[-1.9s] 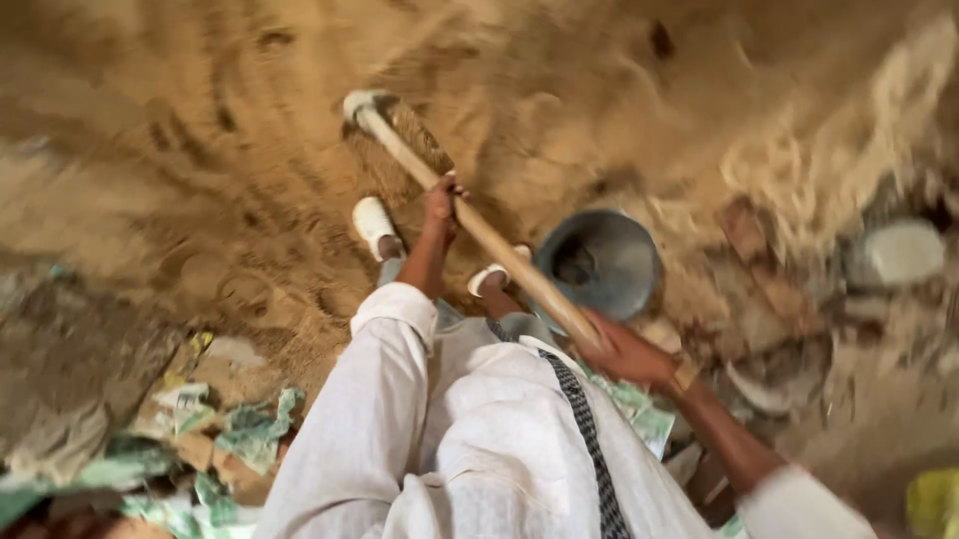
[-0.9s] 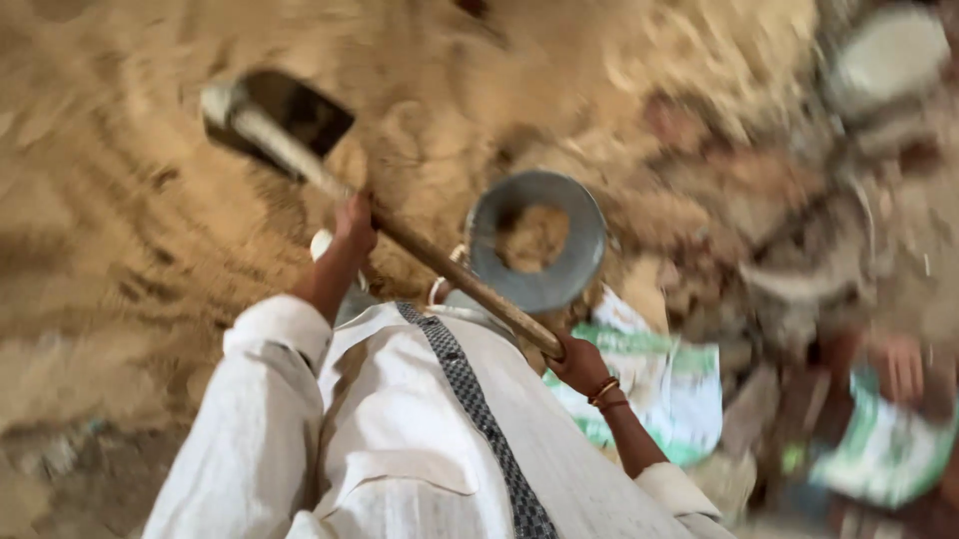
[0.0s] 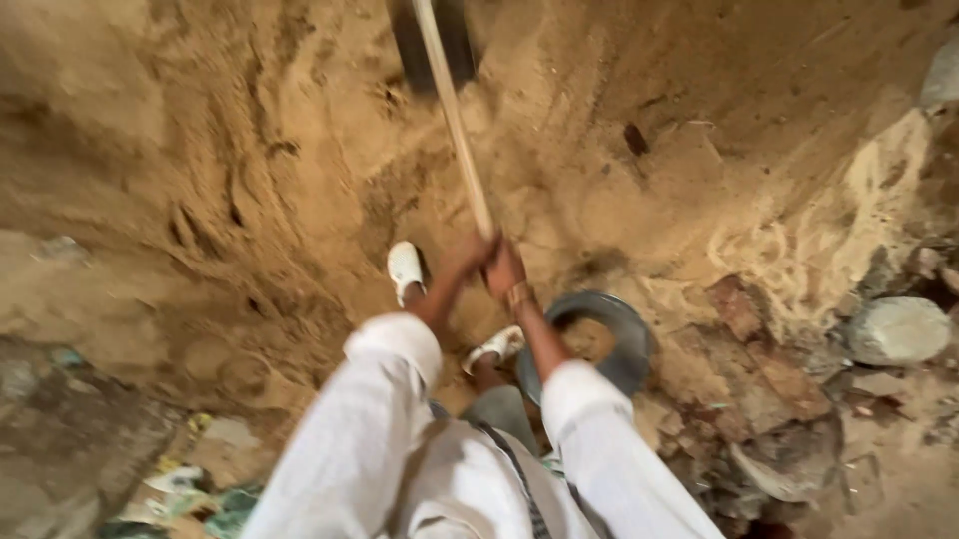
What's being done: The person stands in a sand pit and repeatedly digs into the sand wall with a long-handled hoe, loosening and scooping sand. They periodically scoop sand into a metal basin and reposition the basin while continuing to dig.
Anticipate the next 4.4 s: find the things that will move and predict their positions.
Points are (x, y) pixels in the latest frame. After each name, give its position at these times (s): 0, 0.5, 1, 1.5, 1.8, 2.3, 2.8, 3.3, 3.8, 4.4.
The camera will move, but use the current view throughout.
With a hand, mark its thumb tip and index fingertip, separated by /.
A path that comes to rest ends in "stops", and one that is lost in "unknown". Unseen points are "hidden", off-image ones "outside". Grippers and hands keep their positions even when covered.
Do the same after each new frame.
long wooden-handled hoe: (448, 93) (431, 226) (437, 205) (501, 314) (486, 291) (504, 93) (504, 245) (515, 229) (525, 255) (494, 277)
left hand: (510, 225)/(506, 233) (483, 330)/(479, 341) (477, 245)/(488, 251) (516, 306)/(510, 312) (490, 280)/(489, 286) (520, 137)/(520, 147) (541, 345)/(539, 348) (526, 265)/(536, 274) (532, 240)/(537, 251) (490, 250)/(492, 259)
right hand: (482, 253)/(492, 234) (456, 348)/(466, 342) (464, 281)/(467, 287) (594, 525)/(604, 506) (566, 488)/(574, 470) (513, 208)/(527, 199) (523, 366)/(520, 362) (511, 280)/(508, 289) (623, 465)/(622, 443) (588, 483)/(595, 468)

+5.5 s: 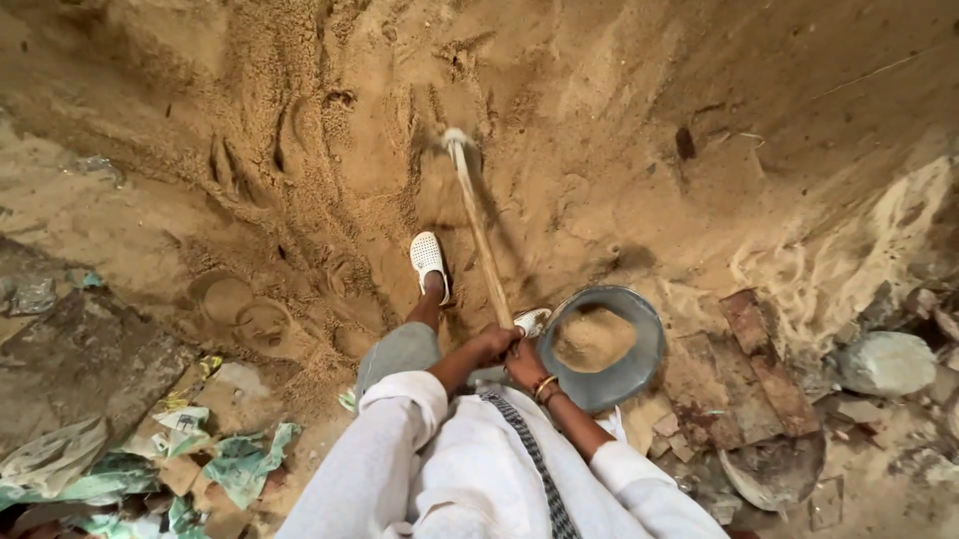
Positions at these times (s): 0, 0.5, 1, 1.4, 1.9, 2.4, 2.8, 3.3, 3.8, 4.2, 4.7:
long wooden-handled hoe: (478, 228) (506, 228) (506, 307) (506, 329) (413, 281) (365, 316) (307, 303) (257, 239) outside outside outside
left hand: (520, 328)/(516, 341) (528, 293)/(526, 304) (518, 286)/(519, 294) (507, 297)/(504, 302) (394, 228)/(393, 238) (339, 279)/(339, 281) (304, 270)/(306, 274) (249, 201)/(247, 206) outside unknown
right hand: (505, 351)/(502, 347) (517, 305)/(512, 312) outside/(569, 514) outside/(543, 532) (575, 444)/(576, 413) (569, 345)/(572, 316) (486, 318)/(484, 284) (459, 308)/(462, 270) (419, 133)/(436, 113) outside outside

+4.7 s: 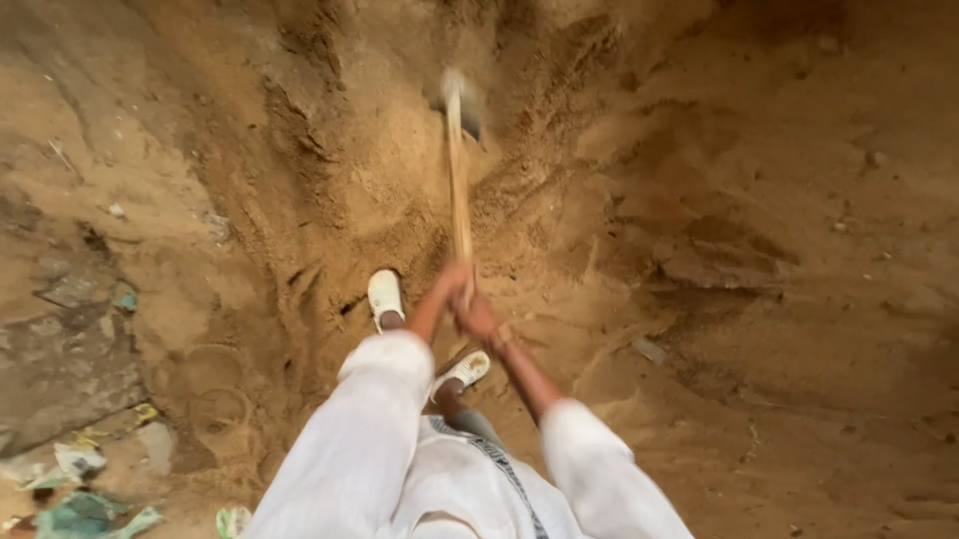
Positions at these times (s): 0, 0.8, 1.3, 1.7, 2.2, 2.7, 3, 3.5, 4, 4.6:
long wooden-handled hoe: (458, 183) (452, 220) (426, 264) (418, 284) (420, 299) (417, 309) (430, 299) (449, 274) (475, 274) (654, 160)
left hand: (485, 254)/(483, 261) (476, 291)/(474, 298) (448, 316)/(446, 320) (419, 342)/(410, 333) (379, 361)/(376, 352) (365, 386)/(363, 368) (371, 392)/(369, 370) (394, 369)/(389, 355) (392, 383)/(381, 369) (550, 291)/(540, 282)
right hand: (460, 297)/(463, 298) (448, 331)/(453, 333) (470, 358)/(471, 362) (559, 377)/(560, 381) (549, 340)/(552, 343) (486, 341)/(486, 338) (478, 320)/(479, 322) (473, 288)/(478, 299) (479, 265)/(477, 270) (646, 135)/(643, 146)

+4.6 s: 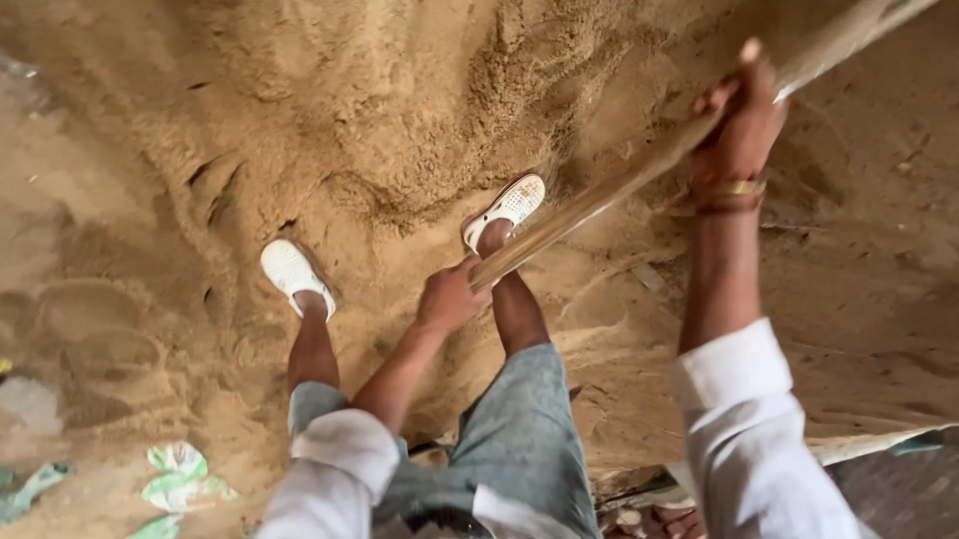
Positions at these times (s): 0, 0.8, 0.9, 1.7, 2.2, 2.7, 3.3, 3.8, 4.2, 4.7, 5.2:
long wooden-handled hoe: (734, 108) (522, 243) (568, 208) (405, 95) (513, 157) outside (460, 227) (727, 18) (537, 108) (488, 258) (762, 126)
left hand: (487, 286)/(472, 258) (401, 421)/(387, 408) (408, 390)/(389, 374) (404, 338)/(392, 327) (413, 350)/(393, 335) (476, 139)/(456, 119) (404, 390)/(385, 370) (587, 177)/(575, 147) (478, 271)/(457, 253) (413, 401)/(399, 379) (594, 257)/(582, 228)
right hand: (748, 51)/(728, 73) (482, 262)/(482, 265) (504, 243)/(502, 246) (390, 128)/(398, 141) (447, 208)/(444, 216) outside (413, 285)/(415, 289) (675, 12)/(659, 39) (496, 148)/(489, 160) (442, 311)/(444, 307) (708, 133)/(703, 138)

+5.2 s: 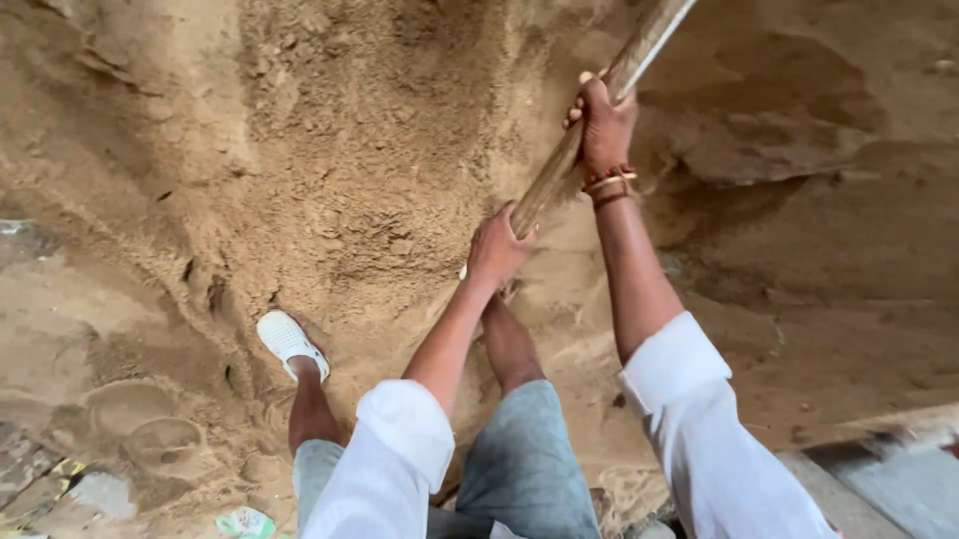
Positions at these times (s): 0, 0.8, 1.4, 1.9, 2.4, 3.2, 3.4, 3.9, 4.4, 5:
long wooden-handled hoe: (637, 52) (483, 295) outside (348, 180) (338, 337) (419, 398) (425, 374) (450, 377) (465, 353) (481, 330)
left hand: (535, 237)/(520, 214) (438, 468)/(420, 445) (397, 198)/(385, 179) (382, 320)/(371, 315) (394, 456)/(391, 472) (446, 486)/(429, 484) (477, 466)/(462, 461) (511, 460)/(486, 455) (484, 391)/(479, 393) (535, 373)/(531, 375)
right hand: (586, 81)/(586, 87) (438, 369)/(441, 369) (336, 60)/(357, 54) (346, 240)/(352, 243) (376, 452)/(385, 440) outside outside outside outside (586, 536)/(585, 496)

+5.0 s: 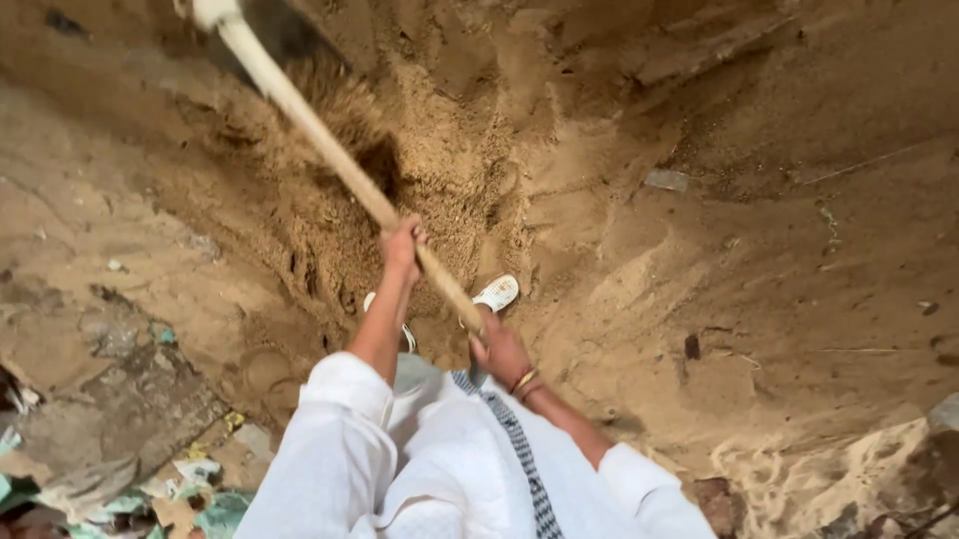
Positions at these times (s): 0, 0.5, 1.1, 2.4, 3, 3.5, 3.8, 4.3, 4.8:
long wooden-handled hoe: (348, 172) (405, 254) (397, 296) (456, 273) (473, 296) (468, 309) (436, 306) (455, 290) (451, 271)
gray metal basin: hidden hidden hidden (625, 419) (625, 419) (625, 419) (625, 419) (612, 364) (608, 399)
left hand: (415, 215)/(415, 219) (475, 313)/(476, 319) (456, 342)/(455, 350) (509, 346)/(500, 356) (526, 357)/(520, 372) (504, 342)/(505, 351) (471, 350)/(467, 357) (475, 360)/(468, 361) (467, 341)/(462, 347)
right hand: (469, 339)/(475, 314) (478, 386)/(489, 364) (434, 412)/(454, 394) (505, 400)/(512, 388) (519, 408)/(527, 395) (516, 406)/(524, 394) (575, 412)/(572, 407) (613, 360)/(605, 376) (593, 439)/(591, 441)

